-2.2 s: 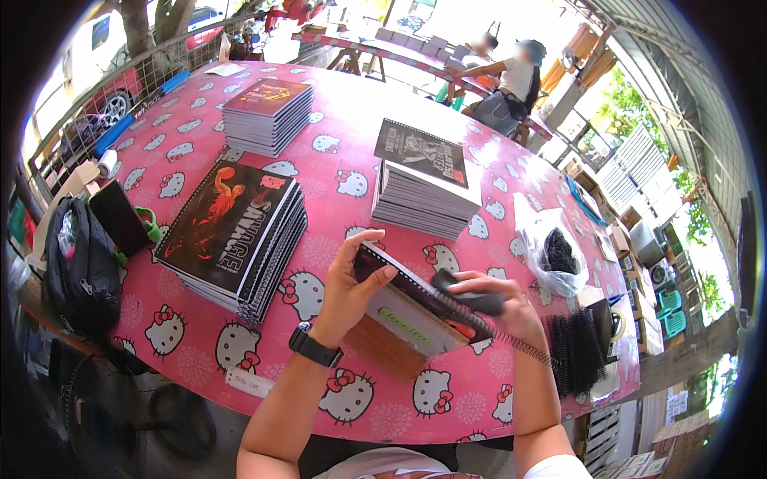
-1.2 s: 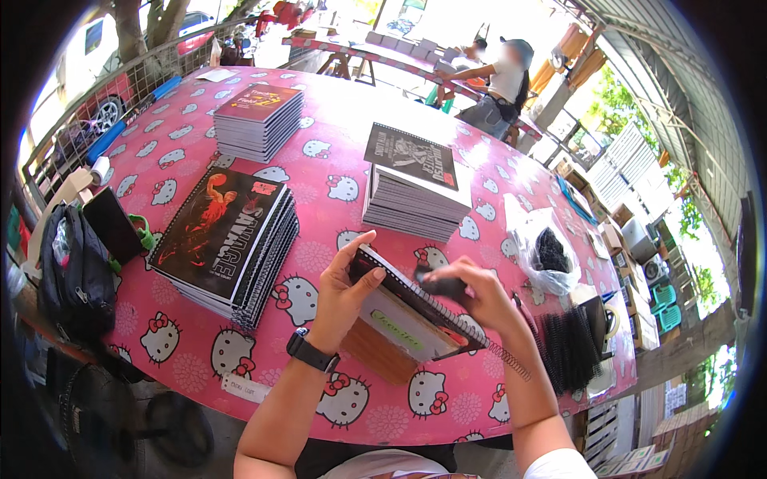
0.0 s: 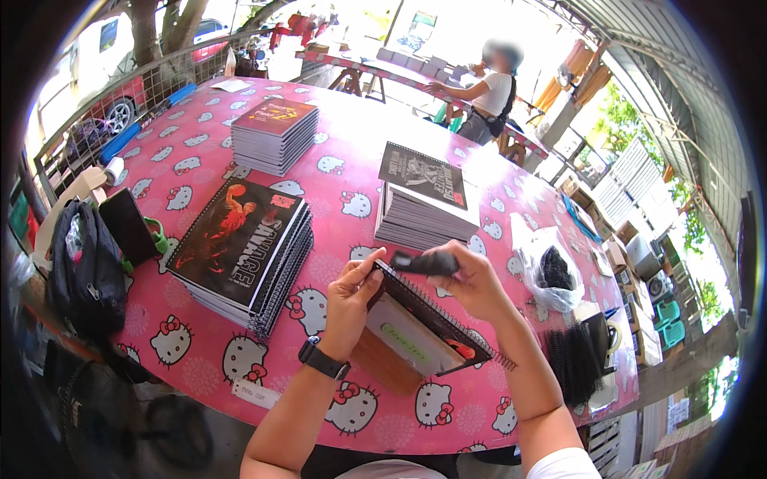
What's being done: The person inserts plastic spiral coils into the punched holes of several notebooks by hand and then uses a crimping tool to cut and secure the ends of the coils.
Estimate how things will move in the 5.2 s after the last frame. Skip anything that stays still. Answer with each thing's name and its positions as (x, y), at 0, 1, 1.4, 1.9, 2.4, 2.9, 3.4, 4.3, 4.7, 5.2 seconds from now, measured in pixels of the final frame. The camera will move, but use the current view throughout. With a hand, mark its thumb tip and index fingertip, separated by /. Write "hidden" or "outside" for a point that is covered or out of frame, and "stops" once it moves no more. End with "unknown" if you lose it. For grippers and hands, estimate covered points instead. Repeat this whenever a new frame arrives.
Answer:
black Savage notebook: (429, 321) (446, 325) (466, 336) (252, 230) (244, 247) (243, 236) stops
black Jiujitsu Fighter notebook: (424, 176) (424, 176) (424, 176) (424, 176) (424, 176) (424, 176) (424, 176) (437, 192) stops
black curved rubber pad: (425, 263) (451, 299) stops
wooden slotted notebook stand: (395, 353) (395, 353) (395, 353) (395, 353) (395, 353) (395, 353) (391, 342) (420, 360) stops
black plastic spiral coil: (446, 316) (447, 326) (465, 324) (311, 245) (290, 274) (269, 258) (283, 248) stops
left hand: (383, 273)/(383, 249) (473, 338)/(484, 324) (486, 339)/(496, 324) (158, 286)/(147, 256) (165, 264)/(180, 242) (163, 250)/(183, 237) (335, 338)/(312, 281) (350, 337)/(344, 320) (256, 323)/(227, 334) (251, 316)/(222, 327)
right hand: (431, 285)/(422, 263) (484, 342)/(498, 327) (507, 346)/(524, 324) (341, 146)/(323, 161) (304, 200)/(299, 200) (312, 194)/(304, 195) (423, 352)/(420, 308) (472, 214)/(473, 222) (440, 364)/(437, 328) (545, 326)/(545, 321)

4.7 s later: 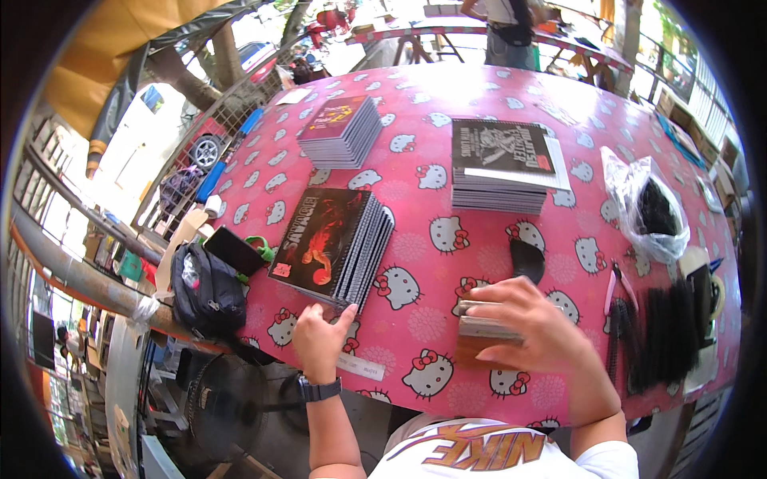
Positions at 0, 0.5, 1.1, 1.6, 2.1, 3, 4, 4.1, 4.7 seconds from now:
black Jiujitsu Fighter notebook: (503, 148) (503, 148) (503, 148) (503, 148) (503, 148) (503, 148) (510, 269) (510, 270) (508, 302)
pink crimping pliers: (618, 284) (618, 284) (609, 275) (526, 316) (611, 272) (576, 285) hidden hidden (580, 285)
left hand: (346, 304)/(325, 316) (345, 299)/(321, 311) (346, 297)/(319, 312) (327, 306)/(318, 306) (309, 318)/(285, 303) (350, 287)/(321, 267) (458, 268)/(456, 249) (460, 271)/(461, 256) (447, 281)/(450, 271)
right hand: (492, 338)/(488, 301) (634, 289)/(635, 282) (602, 291)/(622, 276) (568, 321)/(517, 295) (599, 314)/(603, 263) (573, 299)/(589, 274) (591, 305)/(599, 294) (589, 315)/(597, 304) (574, 323)/(580, 313)

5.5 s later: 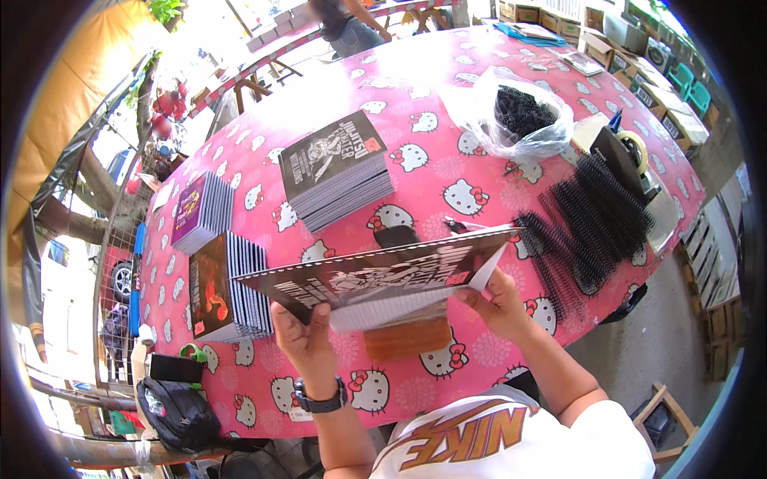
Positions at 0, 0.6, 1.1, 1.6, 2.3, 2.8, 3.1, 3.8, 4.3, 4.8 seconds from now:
black Jiujitsu Fighter notebook: (381, 278) (379, 305) (377, 312) (369, 305) (365, 305) (368, 304) (375, 296) (375, 282) (370, 294) (366, 305)
black curved rubber pad: (397, 237) (397, 237) (397, 237) (397, 237) (397, 237) (397, 237) (397, 237) (452, 238) (462, 258) (457, 266)
black plastic spiral coil: hidden hidden (540, 243) (490, 291) (477, 292) (485, 288) (504, 295) (510, 299) (500, 316) (522, 333)
left hand: (327, 304)/(302, 286) (324, 318)/(310, 285) (295, 310)/(295, 282) (457, 294)/(435, 274) (436, 304)/(437, 296) (447, 304)/(441, 286) (457, 299)/(456, 285) (468, 296)/(456, 288) (463, 318)/(451, 311) (433, 312)/(437, 301)
right hand: (458, 297)/(455, 275) (430, 337)/(439, 274) (531, 253)/(537, 239) (497, 293)/(478, 276) (476, 299)/(459, 290) (475, 301)/(450, 269) (472, 271)/(452, 254) (469, 260)/(457, 227) (462, 283)/(471, 243) (464, 290)/(467, 245)

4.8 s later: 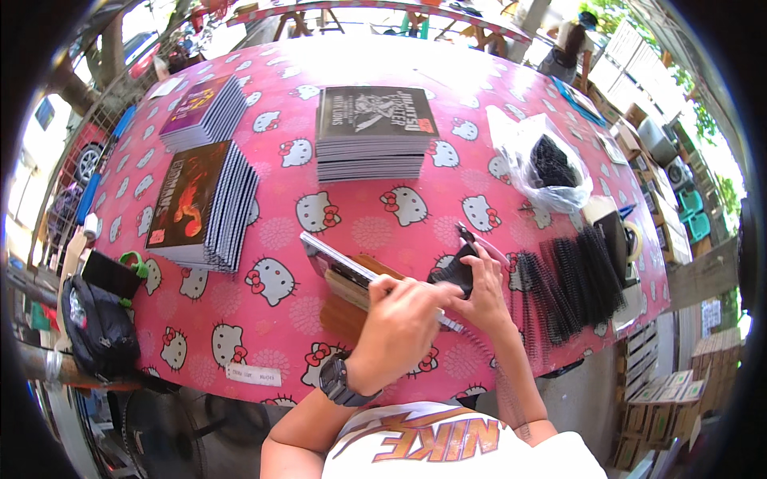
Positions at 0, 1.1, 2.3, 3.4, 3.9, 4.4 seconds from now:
black Jiujitsu Fighter notebook: (372, 278) (372, 284) (392, 288) (408, 311) (386, 298) (366, 291)
black curved rubber pad: (454, 273) (462, 310) (462, 281) (426, 279) hidden hidden
black plastic spiral coil: (489, 357) (487, 358) (494, 327) (478, 333) (459, 319) (440, 305)
left hand: (442, 309)/(452, 300) (411, 322)/(405, 304) (422, 304)/(414, 287) (360, 300)/(354, 270) (314, 275)/(302, 251) (290, 264)/(279, 243)
right hand: (447, 298)/(468, 257) (473, 332)/(447, 308) (470, 298)/(450, 273) (414, 306)/(390, 290) (375, 299)/(366, 282) (378, 278)/(364, 271)

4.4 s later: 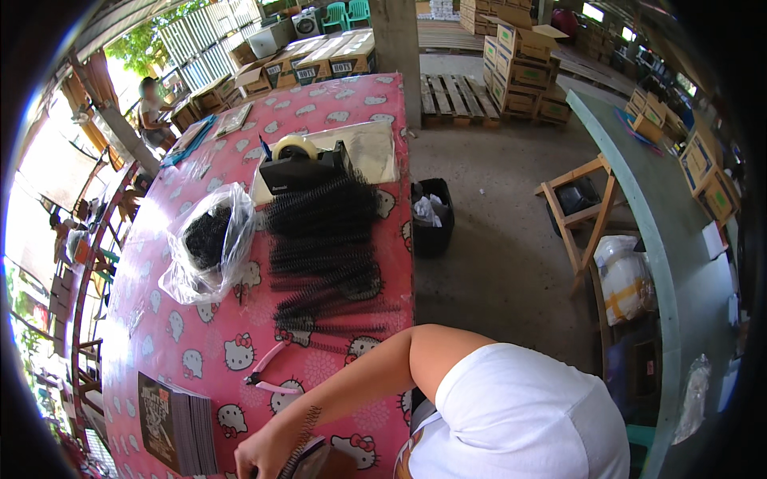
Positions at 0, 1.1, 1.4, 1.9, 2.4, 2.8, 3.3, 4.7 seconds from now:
black Jiujitsu Fighter notebook: (307, 459) (286, 458) (286, 458) (287, 450) outside outside outside outside
black Jiujitsu Fighter notebook: (156, 422) (156, 422) (156, 422) (156, 422) (156, 422) (156, 422) (156, 422) (259, 463)
black curved rubber pad: hidden (244, 470) outside (244, 468) (247, 449) stops
black plastic spiral coil: (302, 438) (295, 435) (288, 447) (282, 433) (272, 465) (274, 468) outside outside
right hand: outside (246, 475)/(243, 472) outside outside/(245, 468) outside outside (156, 451)/(126, 411) (274, 425)/(258, 402)

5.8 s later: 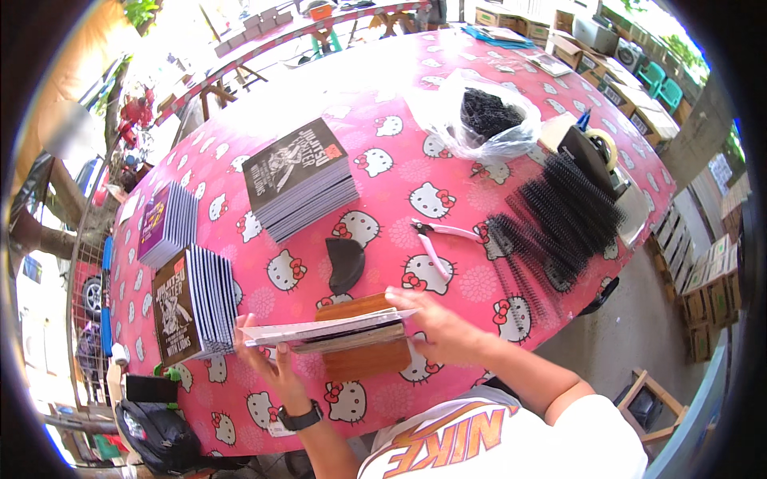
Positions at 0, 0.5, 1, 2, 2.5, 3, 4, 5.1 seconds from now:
black Jiujitsu Fighter notebook: (330, 328) (347, 332) (334, 328) (328, 333) (324, 337) (333, 331) (331, 338) (328, 341)
black curved rubber pad: (345, 262) (345, 262) (345, 262) (345, 262) (345, 262) (342, 270) (426, 298) (373, 322)
black plastic spiral coil: hidden (500, 241) (451, 297) (437, 310) (435, 311) (454, 316) (447, 325) (445, 323)
left hand: (279, 347)/(243, 319) (259, 338)/(251, 317) (418, 312)/(388, 288) (395, 327)/(392, 325) (407, 330)/(398, 318) (406, 328)/(398, 311) (395, 334)/(381, 315) (355, 343)/(323, 319)
right hand: (413, 329)/(400, 295) (491, 247)/(486, 231) (432, 309)/(425, 293) (430, 318)/(417, 312) (423, 317)/(397, 294) (358, 293)/(325, 265) (484, 285)/(420, 302) (395, 315)/(377, 307)

